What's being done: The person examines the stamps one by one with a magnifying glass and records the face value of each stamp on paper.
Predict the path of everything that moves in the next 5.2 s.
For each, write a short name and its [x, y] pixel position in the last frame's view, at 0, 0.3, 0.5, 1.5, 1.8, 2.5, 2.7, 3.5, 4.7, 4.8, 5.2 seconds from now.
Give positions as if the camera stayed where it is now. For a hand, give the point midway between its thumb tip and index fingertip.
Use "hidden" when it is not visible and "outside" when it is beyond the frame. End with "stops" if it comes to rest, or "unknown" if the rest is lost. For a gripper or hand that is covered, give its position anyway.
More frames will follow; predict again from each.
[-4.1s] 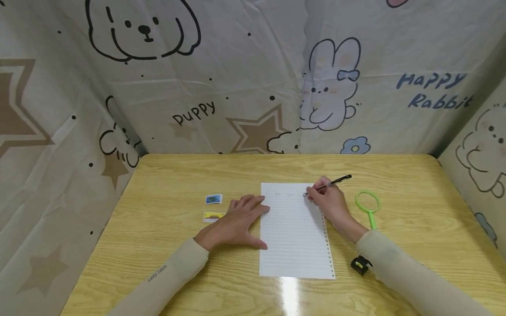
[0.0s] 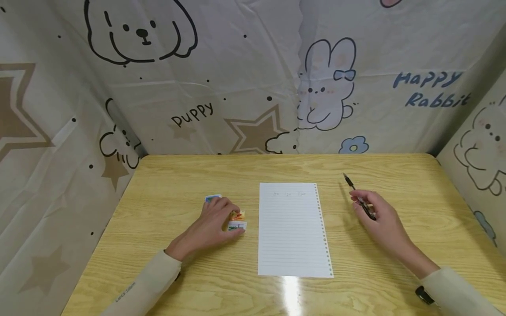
black pen: [360, 198] [354, 207] [352, 211] [345, 217] stops
green magnifying glass: [367, 206] [367, 206] [367, 206] [367, 206] [367, 206] [367, 206] [366, 208] [357, 202] [287, 194] [282, 194] [257, 197]
left hand: [242, 220] [240, 217] [239, 215] [238, 214] [238, 212] [239, 209] stops
right hand: [347, 198] [342, 209] [340, 214] [336, 225] [340, 214] [367, 221] [367, 222] [364, 215] [301, 207] [296, 207] [273, 209]

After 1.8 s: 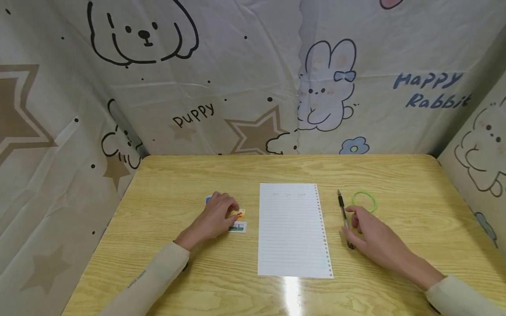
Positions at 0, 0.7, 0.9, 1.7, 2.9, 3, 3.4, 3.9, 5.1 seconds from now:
green magnifying glass: [366, 208] [366, 208] [366, 209] [357, 203] [288, 194] [282, 194] [257, 197] [248, 207] [287, 180]
right hand: [340, 215] [367, 221] [367, 222] [364, 216] [301, 207] [296, 207] [273, 209] [265, 213] [296, 197]

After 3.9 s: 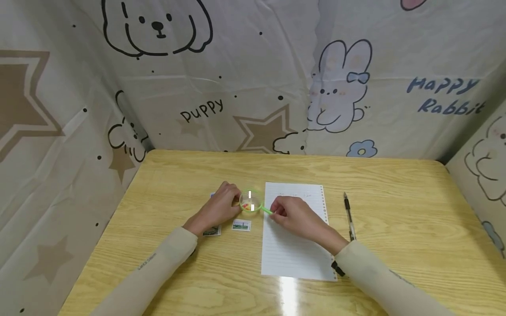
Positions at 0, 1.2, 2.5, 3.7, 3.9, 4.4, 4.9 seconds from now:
green magnifying glass: [256, 206] [296, 180] [364, 201] [376, 211] stops
left hand: [241, 204] [244, 205] [245, 205] [263, 218] [266, 221] [270, 225] [270, 225]
right hand: [271, 213] [304, 198] [363, 219] [375, 225] [377, 218] [352, 214] [346, 212]

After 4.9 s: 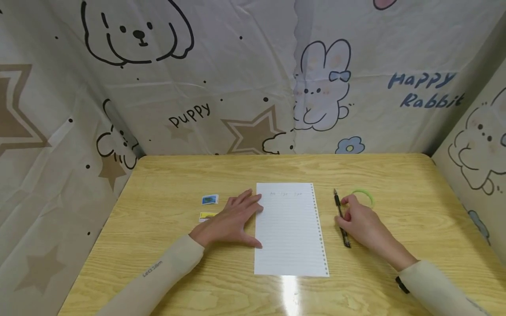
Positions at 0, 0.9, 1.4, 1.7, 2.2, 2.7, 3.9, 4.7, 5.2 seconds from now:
black pen: [342, 218] [345, 196] [359, 184] [366, 189] [360, 191] [336, 194] [296, 192] stops
right hand: [335, 208] [342, 190] [340, 188] [345, 190] [334, 190] [310, 194] [278, 194] stops

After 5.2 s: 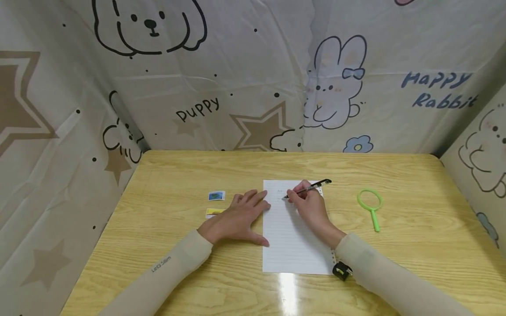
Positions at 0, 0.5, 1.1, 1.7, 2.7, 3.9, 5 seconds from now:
black pen: [307, 189] [306, 190] [310, 188] [312, 192] [328, 190] [355, 203] [345, 208]
right hand: [289, 192] [289, 192] [290, 190] [302, 187] [321, 184] [340, 202] [332, 213]

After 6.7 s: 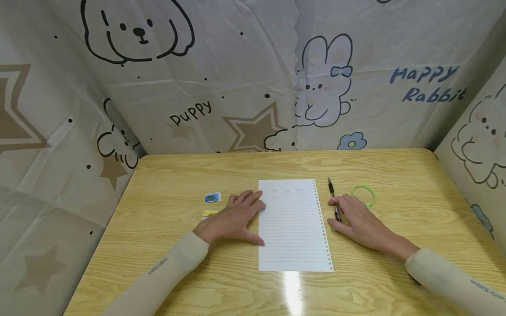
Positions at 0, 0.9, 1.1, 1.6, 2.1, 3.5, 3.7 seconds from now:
left hand: [264, 224] [263, 217] [260, 214] [253, 207] [242, 200] [215, 196] [215, 197]
right hand: [325, 210] [327, 204] [331, 202] [350, 202] [362, 204] [369, 213] [368, 213]

